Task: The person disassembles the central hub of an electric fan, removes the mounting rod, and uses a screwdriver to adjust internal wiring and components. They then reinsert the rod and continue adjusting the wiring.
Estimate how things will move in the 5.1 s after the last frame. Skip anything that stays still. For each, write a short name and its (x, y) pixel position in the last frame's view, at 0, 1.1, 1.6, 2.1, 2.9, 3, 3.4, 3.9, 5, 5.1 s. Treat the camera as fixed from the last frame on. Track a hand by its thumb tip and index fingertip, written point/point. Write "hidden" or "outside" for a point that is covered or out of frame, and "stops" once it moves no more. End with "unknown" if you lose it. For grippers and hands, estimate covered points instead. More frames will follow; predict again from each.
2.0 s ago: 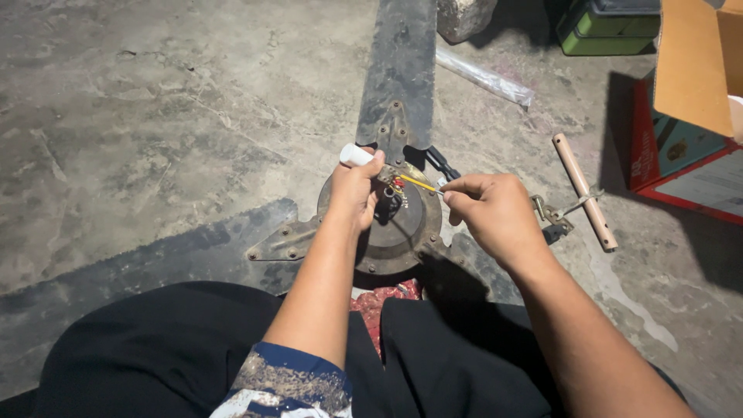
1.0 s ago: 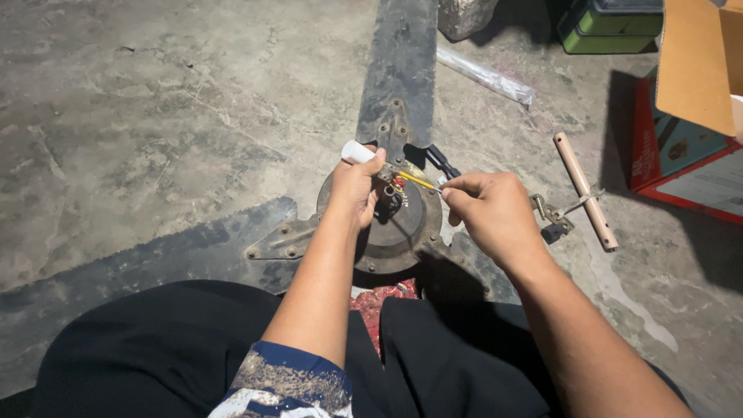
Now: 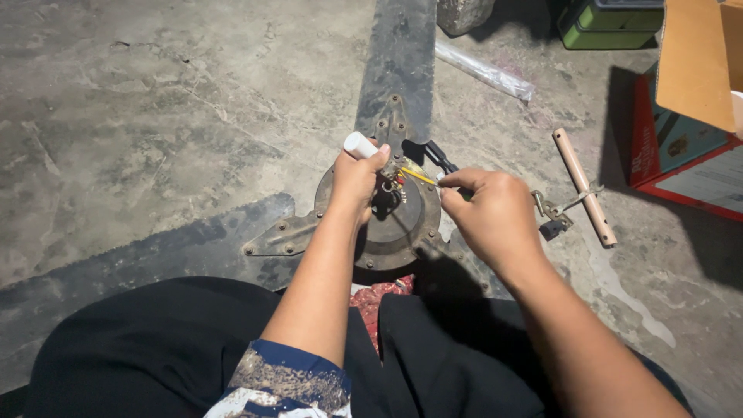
right hand: (447, 195)/(445, 180) (456, 186)/(445, 181) (461, 188)/(464, 166) (456, 200)/(455, 197) (452, 196)/(455, 192) (458, 192)/(460, 187) (451, 193)/(456, 185) (451, 193)/(456, 184) (460, 192)/(463, 168) (458, 193)/(460, 171)

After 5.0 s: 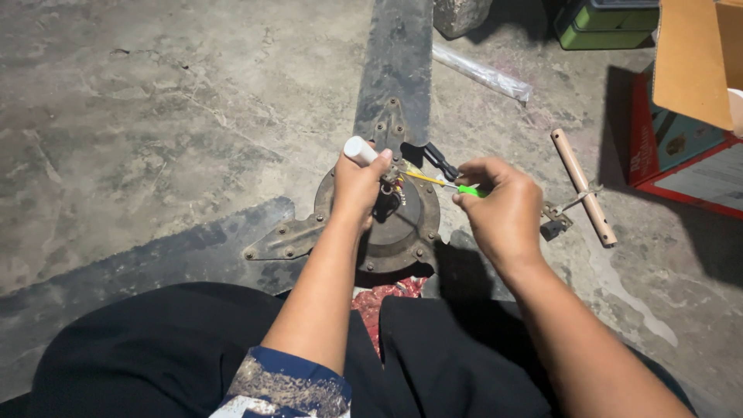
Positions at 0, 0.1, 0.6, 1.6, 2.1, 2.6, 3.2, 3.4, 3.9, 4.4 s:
right hand: (459, 194)/(461, 170) (456, 195)/(458, 173) (458, 183)/(463, 170) (460, 178)/(468, 177) (461, 181)/(467, 183) (457, 179)/(462, 188) (457, 180)/(462, 189) (458, 179)/(461, 187) (455, 180)/(462, 183) (457, 189)/(457, 197)

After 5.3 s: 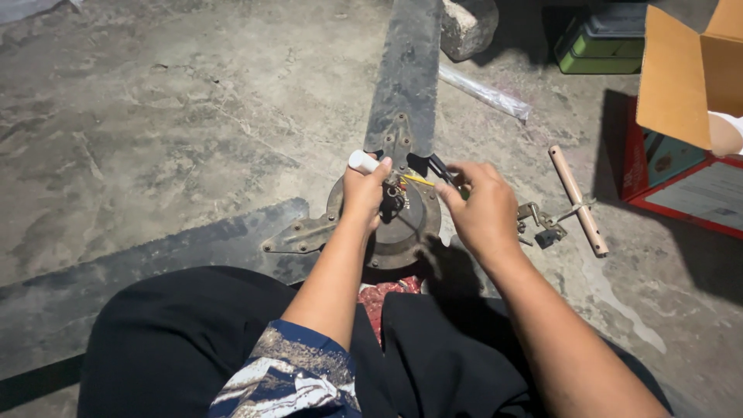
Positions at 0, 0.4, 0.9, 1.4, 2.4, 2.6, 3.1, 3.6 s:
right hand: (441, 190)/(451, 171) (441, 194)/(451, 173) (445, 185)/(453, 174) (443, 187)/(451, 175) (445, 188)/(448, 195) stops

